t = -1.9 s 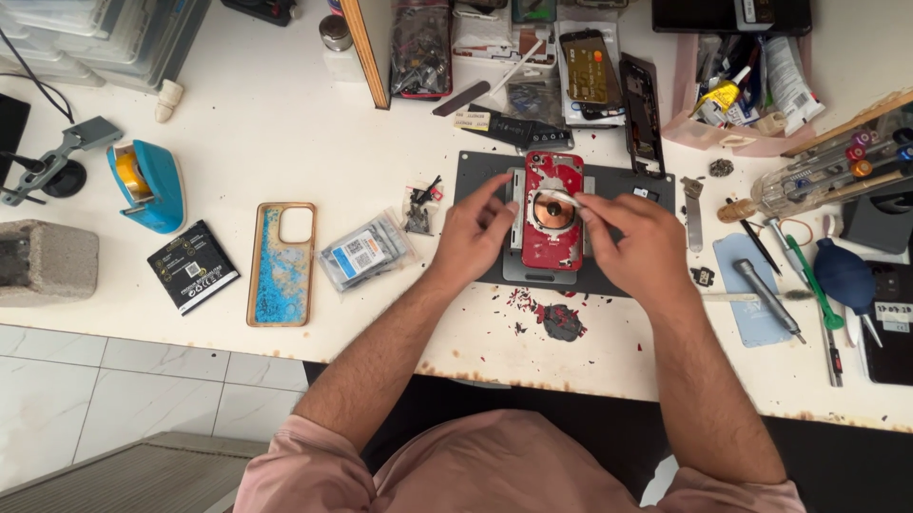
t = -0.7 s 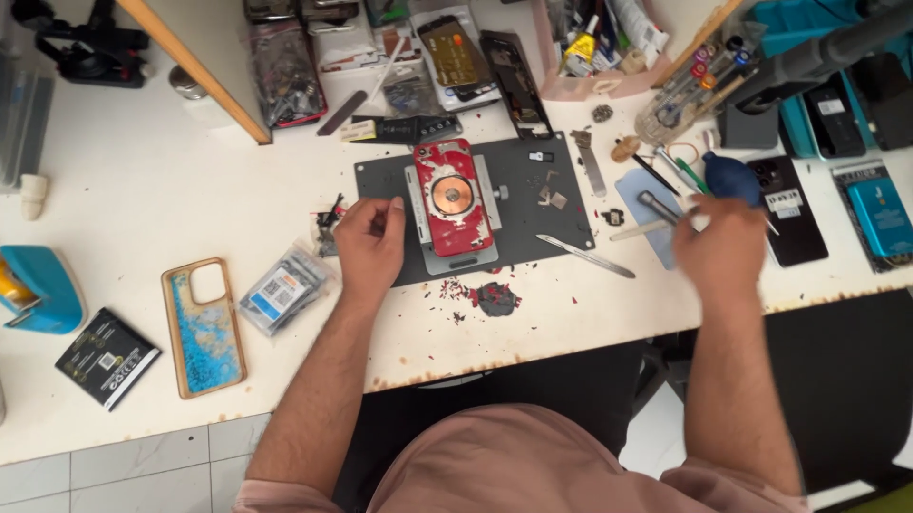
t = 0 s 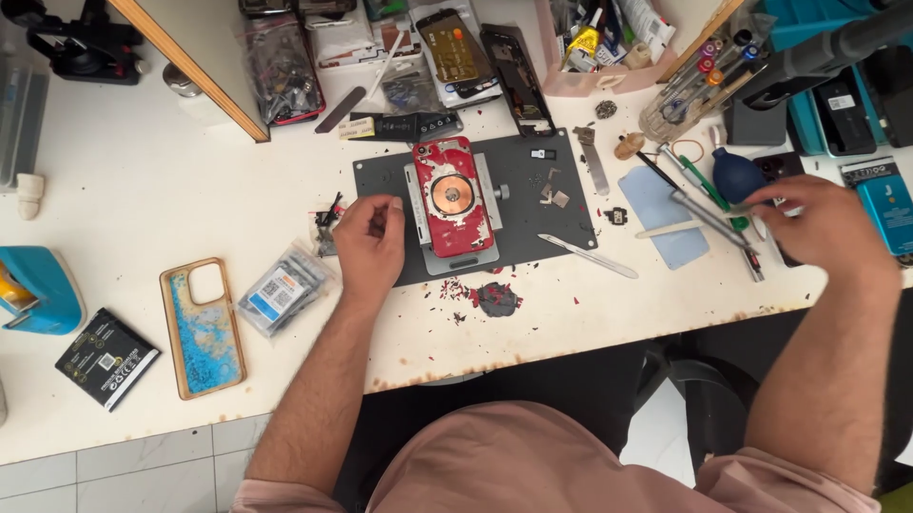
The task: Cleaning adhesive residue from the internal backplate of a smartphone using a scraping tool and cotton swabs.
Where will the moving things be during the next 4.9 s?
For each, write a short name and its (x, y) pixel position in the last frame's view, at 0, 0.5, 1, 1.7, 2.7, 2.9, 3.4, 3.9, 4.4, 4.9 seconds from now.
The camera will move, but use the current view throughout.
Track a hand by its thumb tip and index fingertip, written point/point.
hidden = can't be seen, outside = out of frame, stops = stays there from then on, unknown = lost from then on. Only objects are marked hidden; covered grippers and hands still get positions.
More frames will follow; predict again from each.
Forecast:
white toothbrush: (688, 224) (750, 217) (816, 236) (418, 226) (375, 211) (372, 213) (457, 219) (483, 147) (450, 173) (451, 185)
silver pen-shaped metal tool: (709, 218) (709, 218) (709, 218) (702, 195) outside outside (613, 29) stops
left hand: (394, 204)/(398, 205) (396, 208)/(401, 211) (413, 233)/(418, 213) (417, 250)/(433, 247) (375, 232)/(375, 211) (375, 229)/(373, 218) (453, 241)/(460, 227) (383, 199)/(392, 225) (383, 194)/(388, 201) (386, 201)/(390, 198)
right hand: (761, 209)/(748, 204) (836, 186)/(824, 174) (883, 221)/(865, 220) (719, 225)/(717, 223) (617, 39)/(634, 28) (628, 34)/(634, 22) (450, 250)/(434, 232) (504, 155)/(489, 143) (461, 174)/(444, 162) (465, 194)/(448, 181)

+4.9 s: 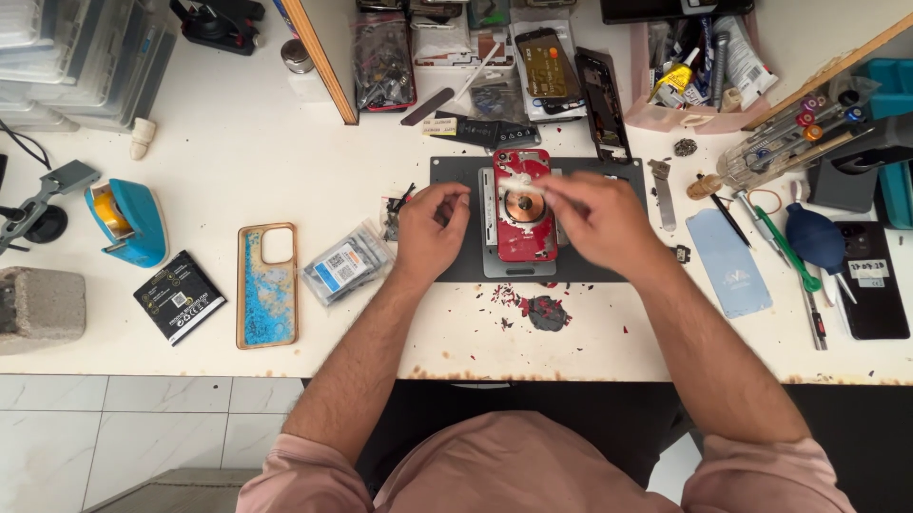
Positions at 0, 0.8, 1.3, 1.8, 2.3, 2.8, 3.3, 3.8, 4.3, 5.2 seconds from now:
white toothbrush: (542, 190) (534, 206) (552, 239) (571, 242) (554, 237) (554, 306) (540, 343) (492, 342) (568, 231) (534, 187)
left hand: (463, 196)/(468, 194) (460, 199)/(467, 195) (467, 203)/(471, 200) (469, 204)/(473, 201) (468, 204)/(472, 202) (468, 204)/(472, 202) (468, 203)/(474, 202) (466, 200)/(470, 197) (468, 207)/(474, 196) (479, 213)/(480, 201)
right hand: (546, 202)/(531, 187) (539, 208)/(524, 195) (561, 241)/(543, 230) (579, 245)/(565, 237) (565, 246)/(552, 236) (562, 313)/(548, 299) (549, 349)/(531, 336) (508, 351)/(491, 337) (583, 243)/(570, 225) (546, 203)/(532, 188)

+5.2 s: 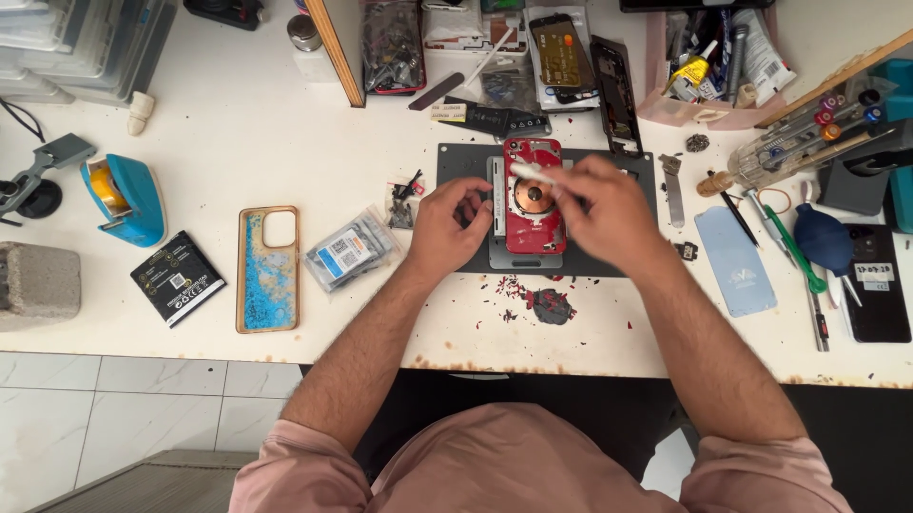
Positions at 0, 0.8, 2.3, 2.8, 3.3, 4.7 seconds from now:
metal scalpel: (663, 280) (663, 280) (663, 280) (663, 280) (663, 280) (627, 203)
white toothbrush: (549, 178) (548, 235) (786, 292) stops
left hand: (486, 204)/(488, 191) (483, 201)/(487, 192) (547, 219)/(544, 163) (546, 320)/(571, 217) (634, 352)/(672, 252) (496, 201)/(474, 166)
right hand: (556, 195)/(542, 180) (560, 246)/(541, 232) (676, 248)/(694, 214) (645, 263)/(614, 163) (675, 230)/(623, 166) (642, 218)/(627, 212)

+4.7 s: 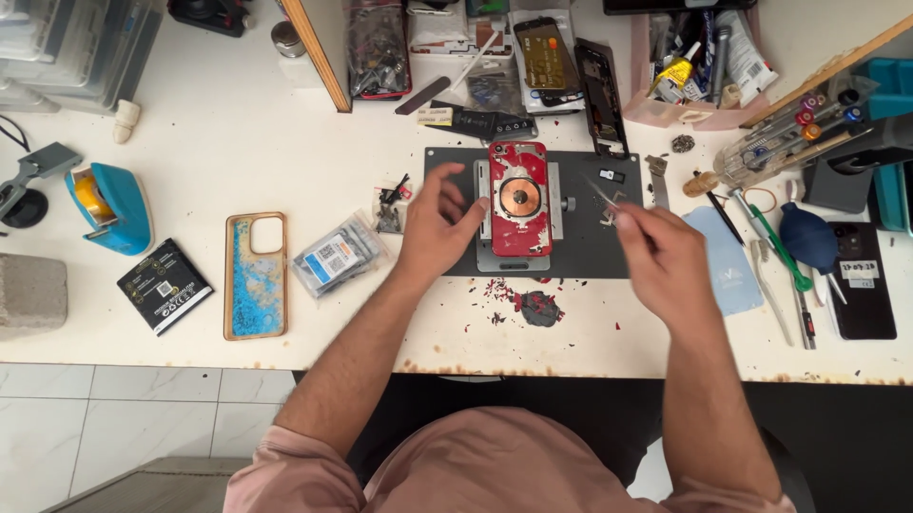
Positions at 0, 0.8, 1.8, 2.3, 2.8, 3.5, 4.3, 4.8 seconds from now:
metal scalpel: (611, 204) (527, 197) (525, 192) (522, 193) (535, 175) (439, 183) (421, 170) (413, 165)
small brownish dropper bottle: (699, 184) (699, 184) (699, 184) (699, 184) (699, 184) (699, 184) (711, 182) (558, 170)
left hand: (482, 203)/(460, 168) (485, 208)/(464, 164) (487, 212)/(475, 171) (487, 212)/(475, 170) (478, 198)/(477, 189) (432, 175)/(454, 198) (431, 176)/(447, 209) (427, 172)/(448, 205)
right hand: (627, 218)/(612, 212) (553, 203)/(533, 193) (558, 203)/(528, 193) (556, 201)/(527, 191) (555, 206)/(548, 188) (697, 173)/(761, 154) (696, 181)/(723, 181) (548, 186)/(568, 147)

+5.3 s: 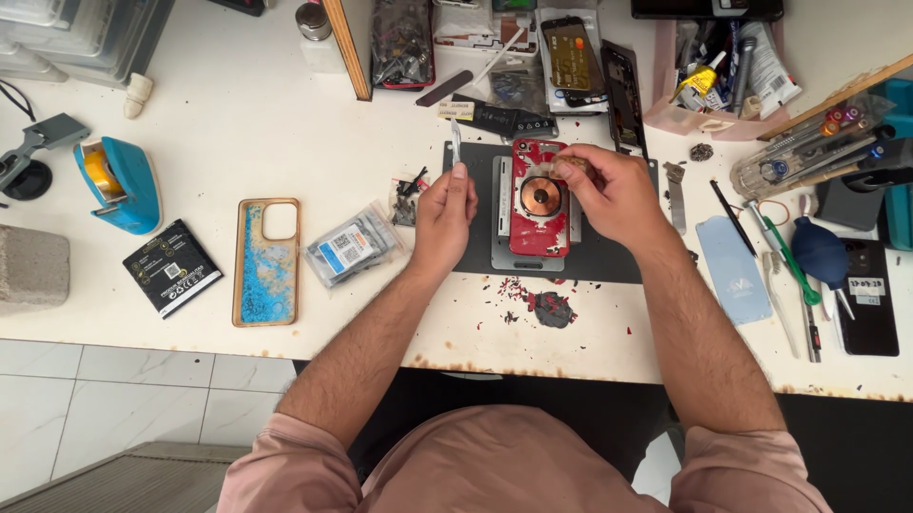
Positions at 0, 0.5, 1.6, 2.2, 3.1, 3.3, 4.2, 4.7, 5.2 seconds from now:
metal scalpel: (456, 151) (457, 151) (457, 151) (460, 157) (466, 180) (526, 186) (569, 184) (566, 190) (558, 188)
small brownish dropper bottle: (571, 168) (568, 169) (564, 167) (637, 160) (710, 190) (724, 196) stops
left hand: (457, 165)/(473, 202) (456, 165)/(473, 200) (457, 165)/(474, 201) (459, 166)/(475, 199) (474, 180)/(478, 161) (549, 205)/(556, 196) (499, 196)/(503, 161) (505, 193)/(507, 156) (502, 191)/(501, 164)
right hand: (560, 162)/(557, 158) (552, 164)/(552, 159) (551, 160)/(549, 156) (632, 162)/(651, 149) (691, 188)/(717, 175) (545, 234)/(547, 186) (578, 191)/(572, 179) (575, 198)/(562, 184) (580, 199)/(555, 190)

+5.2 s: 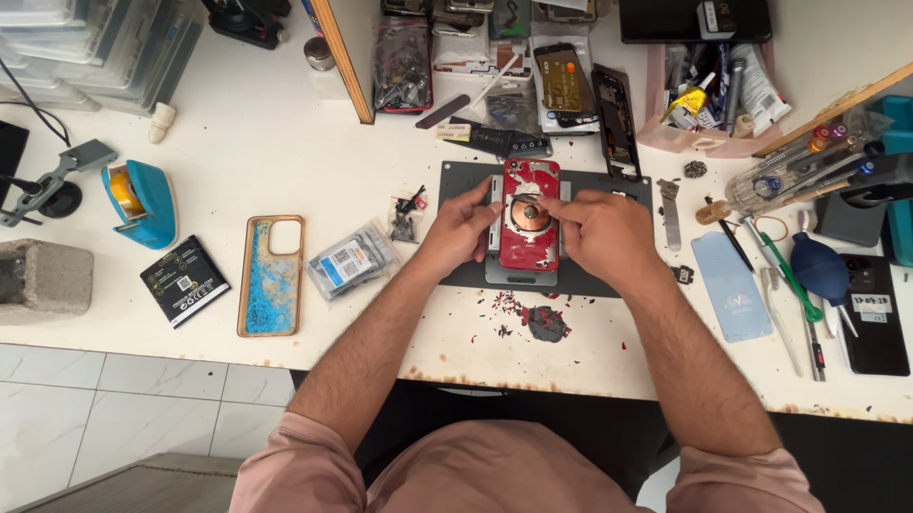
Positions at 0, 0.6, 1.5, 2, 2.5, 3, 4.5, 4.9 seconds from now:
left hand: (495, 207)/(494, 182) (495, 209)/(494, 184) (489, 196)/(480, 177) (530, 328)/(521, 330) (527, 344)/(518, 342) (493, 224)/(496, 214) (496, 224)/(493, 195) (497, 224)/(496, 194)

